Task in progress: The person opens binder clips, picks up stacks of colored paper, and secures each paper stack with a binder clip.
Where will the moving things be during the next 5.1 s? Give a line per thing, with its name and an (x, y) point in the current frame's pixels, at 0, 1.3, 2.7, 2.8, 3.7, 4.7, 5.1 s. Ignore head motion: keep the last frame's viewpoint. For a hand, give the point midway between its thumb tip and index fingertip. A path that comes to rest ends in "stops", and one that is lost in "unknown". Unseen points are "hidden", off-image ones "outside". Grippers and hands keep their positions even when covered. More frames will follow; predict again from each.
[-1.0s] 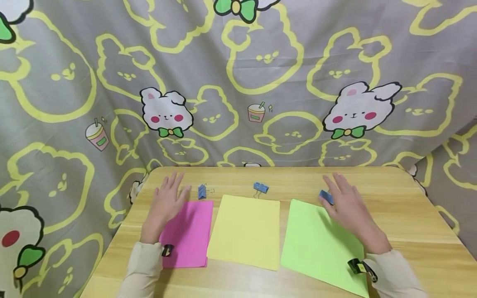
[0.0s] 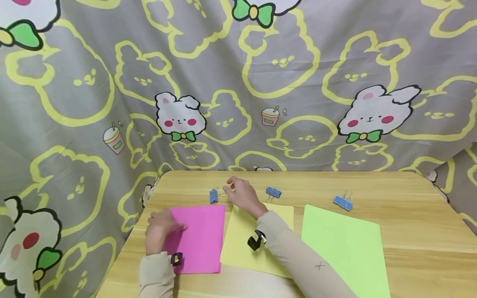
pink paper stack: (195, 239) (201, 237) (190, 195) (191, 196) (199, 188) (237, 195) (240, 197)
blue binder clip: (214, 196) (256, 172) (321, 186) (322, 185) (314, 180) (284, 190) (281, 192)
left hand: (177, 225) (183, 217) (168, 187) (169, 189) (181, 188) (219, 194) (222, 194)
right hand: (225, 186) (264, 167) (329, 179) (330, 180) (324, 181) (294, 190) (291, 191)

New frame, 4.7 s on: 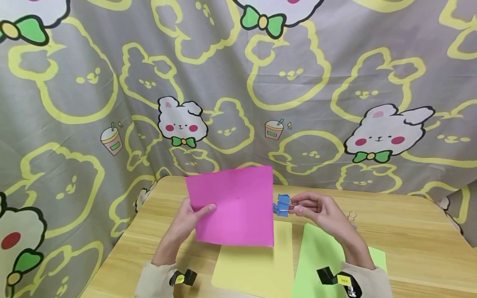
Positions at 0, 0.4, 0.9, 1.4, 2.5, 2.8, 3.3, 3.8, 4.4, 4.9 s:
pink paper stack: (233, 207) (236, 209) (241, 211) (243, 211) (227, 242) (205, 227) (182, 219) (182, 221) (183, 227) (183, 227)
blue binder clip: (283, 205) (281, 208) (277, 208) (277, 210) (251, 219) (223, 196) (194, 193) (192, 195) stops
blue binder clip: (275, 209) (275, 209) (275, 209) (275, 209) (275, 209) (275, 209) (270, 209) (279, 209) (299, 210) (303, 215)
left hand: (215, 204) (218, 205) (222, 207) (223, 207) (208, 223) (186, 209) (163, 215) (162, 217) (172, 216) (241, 218)
right hand: (294, 206) (291, 208) (288, 208) (287, 208) (263, 210) (272, 205) (267, 210) (282, 202) (306, 203) (309, 207)

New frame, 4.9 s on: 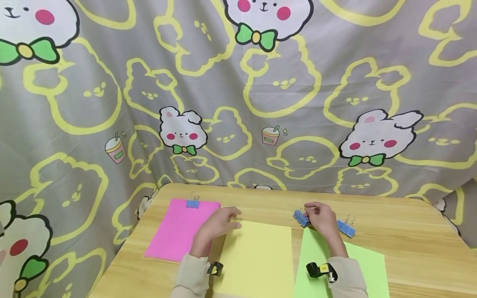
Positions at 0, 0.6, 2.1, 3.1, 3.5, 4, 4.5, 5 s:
yellow paper stack: (256, 260) (260, 261) (260, 263) (248, 200) (250, 203) (255, 203) (258, 205) (261, 209)
blue binder clip: (301, 219) (301, 217) (306, 218) (309, 217) (318, 219) (309, 204) (305, 205) (302, 207)
left hand: (241, 221) (263, 231) (248, 233) (232, 207) (232, 206) (238, 206) (241, 207) (245, 207)
right hand: (307, 210) (304, 208) (308, 210) (312, 208) (323, 211) (318, 201) (314, 208) (311, 211)

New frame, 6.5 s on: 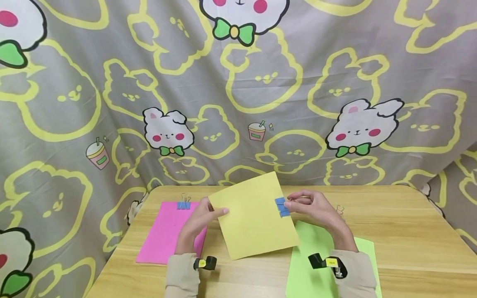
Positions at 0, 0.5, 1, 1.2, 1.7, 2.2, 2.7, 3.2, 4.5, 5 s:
yellow paper stack: (254, 215) (247, 231) (243, 246) (236, 242) (232, 231) (237, 232) (235, 235) stops
green paper stack: (329, 263) (329, 263) (329, 263) (329, 263) (329, 263) (329, 263) (329, 263) (329, 263) (337, 271) (336, 272)
blue binder clip: (282, 207) (276, 215) (269, 219) (261, 211) (246, 200) (244, 201) stops
blue binder clip: (341, 214) (341, 214) (341, 214) (341, 214) (341, 214) (332, 224) (334, 225) (344, 221) (380, 212) (385, 214)
left hand: (229, 210) (224, 220) (240, 217) (234, 214) (224, 212) (217, 214) (218, 216) (281, 221) (324, 249) (325, 248)
right hand: (289, 204) (282, 209) (278, 210) (292, 200) (340, 203) (342, 209) (341, 211) (348, 207) (378, 201) (379, 200)

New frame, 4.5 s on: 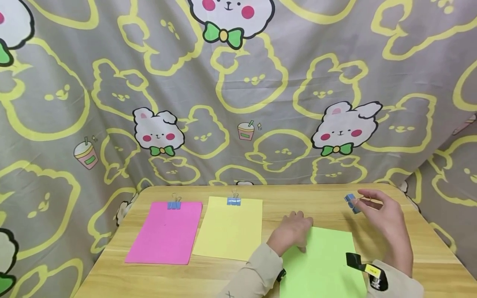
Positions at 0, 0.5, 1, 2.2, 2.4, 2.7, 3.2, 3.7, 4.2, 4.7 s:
green paper stack: (322, 264) (321, 265) (319, 263) (296, 207) (298, 208) (298, 204) (283, 200) (276, 200) (278, 202) (281, 203)
blue binder clip: (353, 203) (355, 202) (366, 197) (357, 193) (355, 193) (353, 192) (337, 194) (325, 200) (319, 202) (313, 204)
left hand: (310, 243) (311, 243) (305, 229) (275, 207) (276, 205) (276, 203) (264, 198) (257, 197) (258, 197) (261, 200)
right hand: (359, 197) (360, 196) (373, 191) (369, 195) (368, 195) (368, 195) (349, 197) (339, 201) (332, 203) (326, 204)

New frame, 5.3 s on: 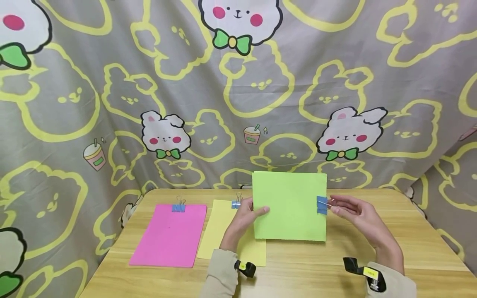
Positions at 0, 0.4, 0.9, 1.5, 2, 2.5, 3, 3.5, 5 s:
green paper stack: (290, 206) (299, 214) (297, 210) (299, 197) (302, 202) (303, 207) (297, 202) (282, 193) (288, 201)
blue binder clip: (322, 205) (330, 206) (330, 204) (335, 193) (337, 199) (342, 199) (353, 196) (341, 197) (321, 200)
left hand: (269, 207) (271, 207) (272, 202) (277, 198) (282, 203) (282, 211) (277, 205) (263, 197) (267, 202)
right hand: (335, 202) (342, 200) (342, 198) (348, 192) (349, 199) (353, 201) (368, 200) (353, 201) (333, 199)

